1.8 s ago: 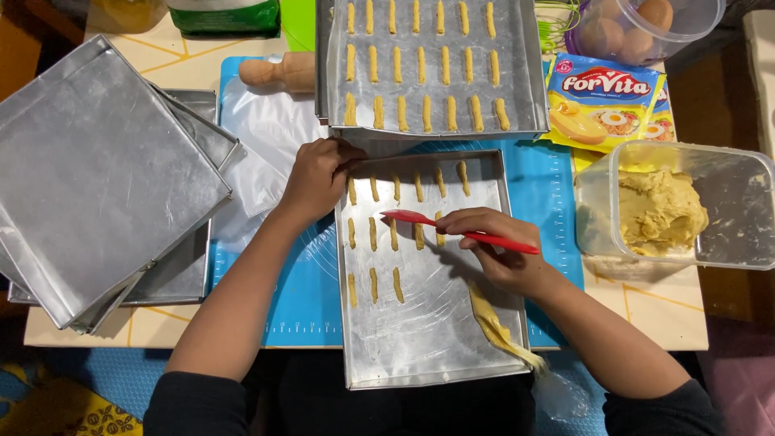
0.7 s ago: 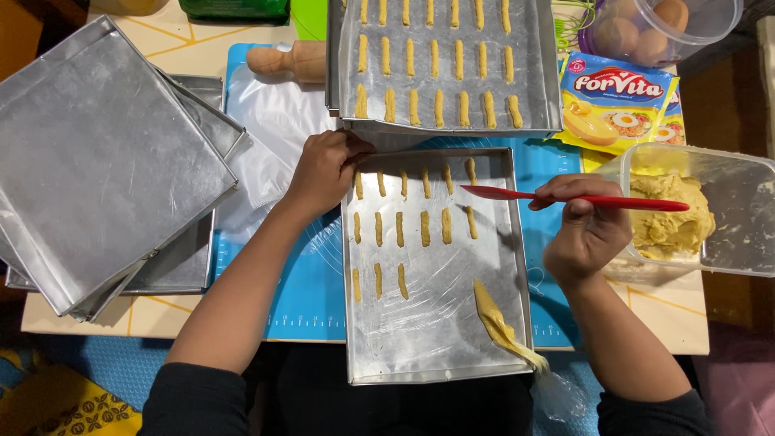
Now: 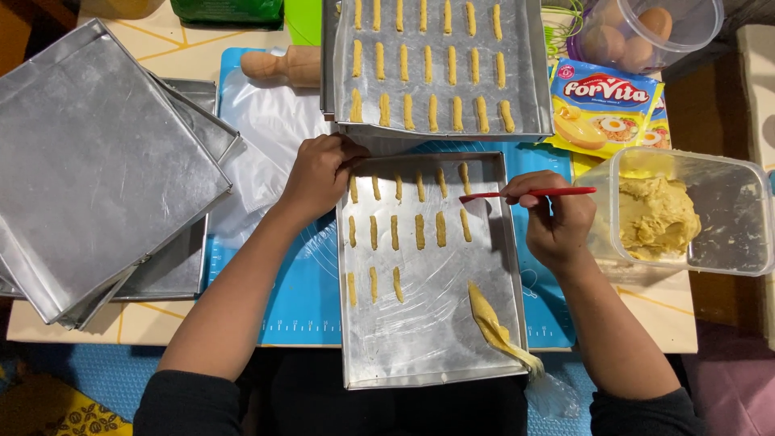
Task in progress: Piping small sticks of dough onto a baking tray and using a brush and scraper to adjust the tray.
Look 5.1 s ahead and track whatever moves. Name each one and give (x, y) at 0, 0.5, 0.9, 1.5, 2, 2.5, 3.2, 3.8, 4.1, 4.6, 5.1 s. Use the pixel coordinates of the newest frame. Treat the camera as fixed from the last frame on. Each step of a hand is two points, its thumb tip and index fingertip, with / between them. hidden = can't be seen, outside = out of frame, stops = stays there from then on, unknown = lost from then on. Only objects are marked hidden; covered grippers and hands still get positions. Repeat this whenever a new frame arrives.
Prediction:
red silicone spatula: (527, 194) (539, 187) (539, 183) (537, 191) (546, 202) (535, 208) (532, 225) (533, 234) (517, 238) (526, 238) (520, 221)
right hand: (524, 197)/(512, 193) (525, 191)/(532, 178) (521, 184)/(530, 171) (521, 194)/(529, 180) (542, 205)/(535, 190) (530, 213)/(527, 198) (521, 232)/(520, 217) (520, 243)/(523, 229) (506, 248)/(509, 235) (509, 246)/(513, 234) (505, 231)/(512, 216)

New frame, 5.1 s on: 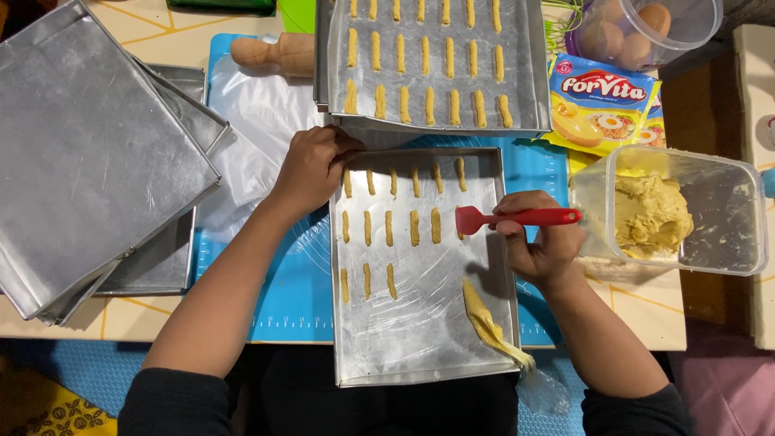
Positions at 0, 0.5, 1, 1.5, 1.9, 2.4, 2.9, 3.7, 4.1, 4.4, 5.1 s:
red silicone spatula: (517, 218) (517, 230) (457, 277) (539, 209) (579, 191) (427, 287) (378, 297) (398, 311) (376, 299) (404, 309) (393, 334)
right hand: (502, 228)/(509, 212) (517, 240)/(511, 223) (462, 281)/(452, 274) (572, 204)/(554, 199) (614, 188)/(598, 180) (422, 293)/(419, 278) (375, 298)/(375, 291) (391, 318)/(393, 305) (377, 298)/(376, 296) (404, 310)/(404, 296) (393, 327)/(403, 319)

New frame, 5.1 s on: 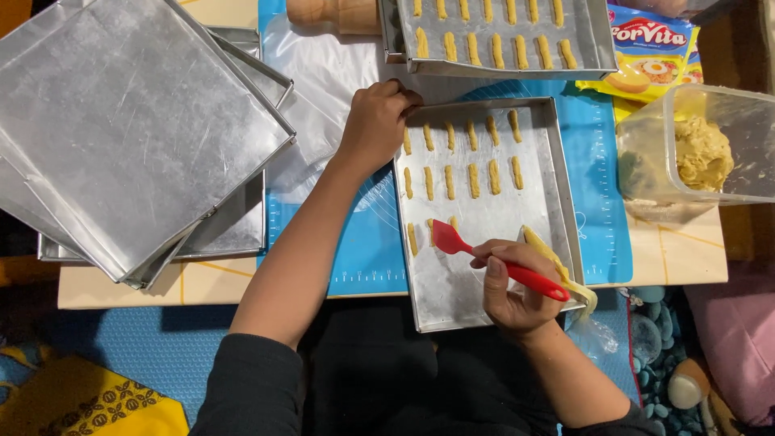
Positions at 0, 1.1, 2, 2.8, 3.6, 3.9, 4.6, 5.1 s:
red silicone spatula: (498, 262) (465, 262) (464, 238) outside (699, 160) stops
plastic piping bag of dough: (552, 263) (552, 263) (552, 263) (552, 263) (549, 264) (538, 260) (492, 247) (489, 242)
right hand: (492, 258)/(502, 249) (460, 265)/(458, 254) (461, 236)/(457, 235) outside (536, 274)/(568, 222) (529, 267)/(544, 239) (483, 250)/(494, 250) (483, 245)/(496, 254)

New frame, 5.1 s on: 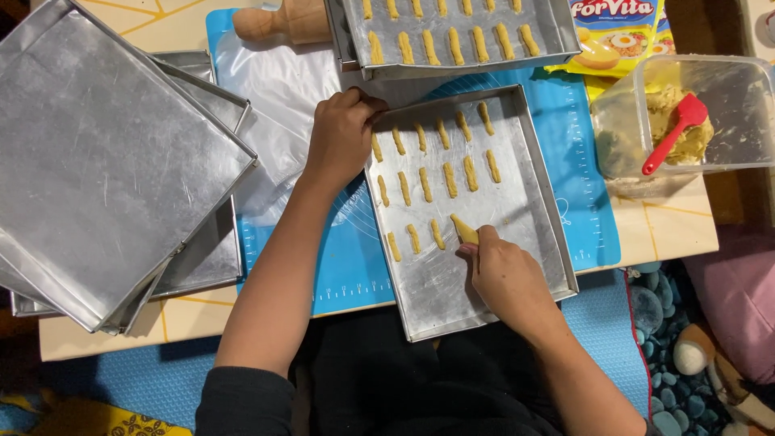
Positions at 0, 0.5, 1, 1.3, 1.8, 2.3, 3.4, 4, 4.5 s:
plastic piping bag of dough: (472, 240) (472, 242) (474, 246) (474, 249) (476, 257) (477, 261) (495, 246) (489, 232) (487, 231)
right hand: (463, 246)/(478, 253) (468, 248)/(480, 261) (468, 253)/(486, 268) (470, 257)/(489, 270) (472, 264)/(492, 278) (473, 267)/(494, 283) (492, 250)/(507, 265) (486, 237)/(500, 252) (485, 237)/(500, 253)

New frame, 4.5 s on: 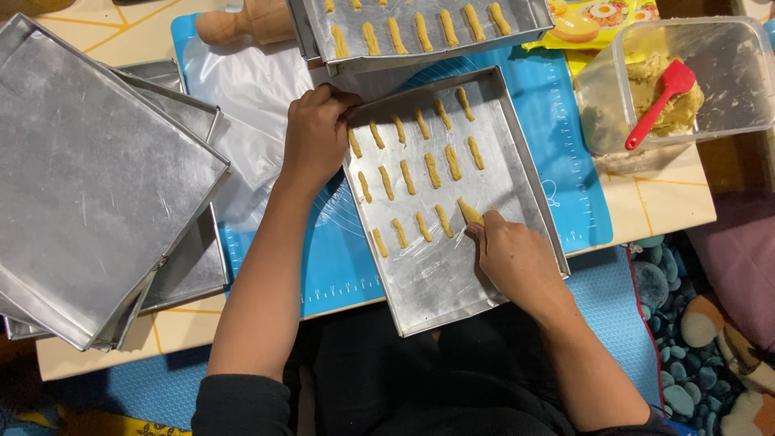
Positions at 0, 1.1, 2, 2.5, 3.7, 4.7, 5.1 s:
plastic piping bag of dough: (476, 219) (479, 228) (481, 238) (484, 244) (628, 264) (649, 282) (456, 244)
left hand: (343, 113)/(361, 102) (343, 113)/(361, 102) (346, 110)/(361, 103) (344, 110)/(361, 103) (313, 102)/(331, 93) (339, 102)/(353, 95) (415, 195)/(460, 141)
right hand: (472, 226)/(489, 241) (476, 234)/(491, 249) (482, 243)/(496, 260) (484, 248)/(498, 265) (614, 255)/(611, 247) (662, 280)/(628, 275) (461, 229)/(451, 216)

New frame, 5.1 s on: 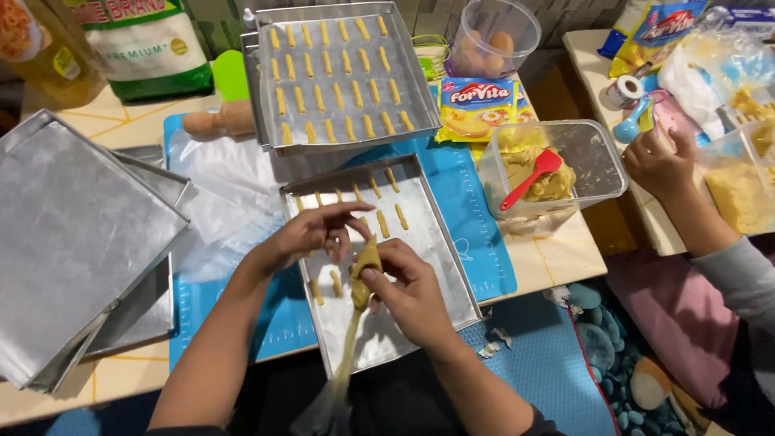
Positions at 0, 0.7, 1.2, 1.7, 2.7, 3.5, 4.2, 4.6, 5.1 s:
red silicone spatula: (530, 180) (533, 183) (462, 276) (415, 261) (428, 247) (525, 181) stops
plastic piping bag of dough: (362, 281) (271, 200) (272, 188) (278, 189) (278, 190) (284, 200) (315, 218) (373, 240) (389, 291)
left hand: (319, 237)/(370, 204) (278, 190)/(310, 179) (279, 177)/(307, 170) (288, 180)/(309, 171) (289, 184)/(311, 174) (296, 185)/(319, 186) (308, 199)/(337, 207) (334, 276)/(348, 236) (359, 323)/(369, 348)
right hand: (366, 268)/(360, 259) (526, 206)/(514, 186) (484, 263)/(468, 272) (422, 250)/(414, 259) (457, 243)/(446, 242) (534, 199)/(552, 178) (309, 258)/(299, 255) (346, 263)/(336, 254) (368, 297)/(360, 324)

